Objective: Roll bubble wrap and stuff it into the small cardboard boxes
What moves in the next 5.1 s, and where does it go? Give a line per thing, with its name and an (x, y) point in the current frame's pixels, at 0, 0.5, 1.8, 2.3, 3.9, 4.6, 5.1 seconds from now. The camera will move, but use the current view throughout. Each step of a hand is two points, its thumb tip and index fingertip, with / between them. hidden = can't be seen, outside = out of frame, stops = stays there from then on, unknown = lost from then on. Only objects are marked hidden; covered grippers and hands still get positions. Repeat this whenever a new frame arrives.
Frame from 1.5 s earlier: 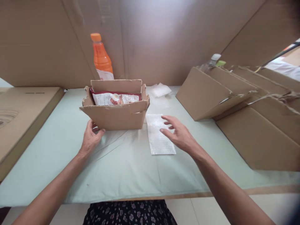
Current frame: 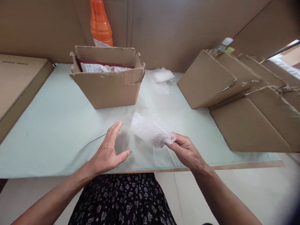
small cardboard box with snack bags: (110, 80) (110, 80) (110, 80) (110, 80) (106, 98) (103, 102) (98, 95)
rectangular bubble wrap sheet: (151, 131) (132, 138) (131, 129) (127, 139) (114, 73) (102, 101) (106, 101)
left hand: (128, 149)/(124, 122) (124, 138)/(117, 125) (124, 138)/(126, 125) (118, 146)/(124, 132) (90, 117)/(99, 112) (88, 123)/(96, 121) (65, 119)/(30, 95)
right hand: (166, 140)/(159, 143) (158, 123)/(156, 119) (139, 150)/(136, 144) (136, 144)/(130, 143) (121, 83)/(123, 80) (111, 100)/(109, 97) (142, 74)/(139, 75)

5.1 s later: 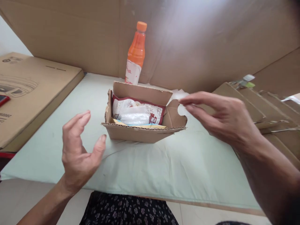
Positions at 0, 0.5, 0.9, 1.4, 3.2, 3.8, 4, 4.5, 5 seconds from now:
small cardboard box with snack bags: (142, 117) (131, 119) (273, 186) (275, 171) (271, 169) stops
rectangular bubble wrap sheet: (135, 117) (135, 117) hidden hidden hidden (188, 110) (156, 91) stops
left hand: (105, 135)/(91, 113) (119, 139)/(117, 122) (227, 171)/(213, 145) (233, 186)/(237, 166) (200, 185)/(207, 182) (208, 120)/(196, 117) (166, 100)/(160, 100) (165, 111)/(162, 107) (165, 112)/(162, 109)
right hand: (187, 105)/(179, 103) (159, 144)/(162, 128) (267, 221)/(265, 211) (252, 205)/(261, 196) unknown

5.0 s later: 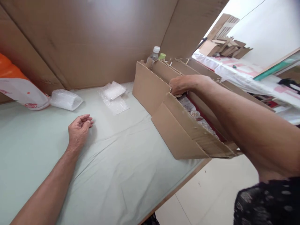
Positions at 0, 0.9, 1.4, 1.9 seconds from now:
narrow bubble wrap roll: hidden (103, 80) (112, 92) (112, 92)
left hand: (91, 120)/(90, 116) (101, 96)/(92, 75) (104, 111)/(99, 102) (108, 98)/(105, 93)

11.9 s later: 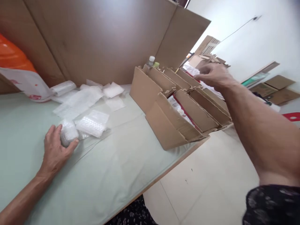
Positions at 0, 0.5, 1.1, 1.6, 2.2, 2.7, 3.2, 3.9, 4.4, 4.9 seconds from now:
small cardboard box with snack bags: (174, 122) (174, 122) (174, 122) (174, 122) (174, 122) (174, 122) (168, 123) (89, 158) (1, 145) (18, 152)
thick bubble wrap roll: (69, 133) (68, 132) (68, 129) (72, 123) (56, 85) stops
folded bubble wrap piece: (92, 124) (92, 124) (92, 124) (88, 123) (77, 84) (79, 86) (79, 86) (79, 86) (79, 86) hidden
left hand: (77, 138)/(60, 125) (78, 137)/(61, 125) (75, 138)/(60, 125) (63, 130)/(66, 119) (74, 117)/(67, 102) (70, 127)/(68, 118) (59, 177)/(62, 159) (22, 212)/outside outside outside

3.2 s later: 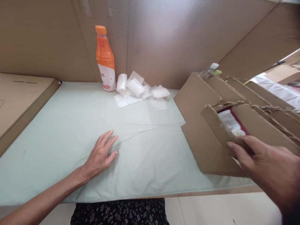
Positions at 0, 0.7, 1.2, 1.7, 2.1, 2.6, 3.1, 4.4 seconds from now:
small cardboard box with snack bags: (223, 142) (129, 144) (88, 114) (89, 122) (93, 112) (90, 111) (91, 109) (97, 92)
long bubble wrap strip: (127, 100) (127, 100) hidden hidden hidden hidden (152, 102) (144, 127)
left hand: (114, 148)/(118, 136) (96, 159)/(85, 140) (88, 128)/(79, 125) (82, 134)/(77, 138) (88, 127)/(82, 126) (87, 128)/(79, 125) (88, 126)/(79, 124) (89, 110)/(81, 103)
right hand: (231, 141)/(226, 141) (152, 160)/(149, 144) (124, 128)/(123, 113) (121, 75)/(123, 73) (143, 61)/(142, 62) (125, 87)/(125, 89) (161, 126)/(158, 128) (123, 96)/(119, 90)

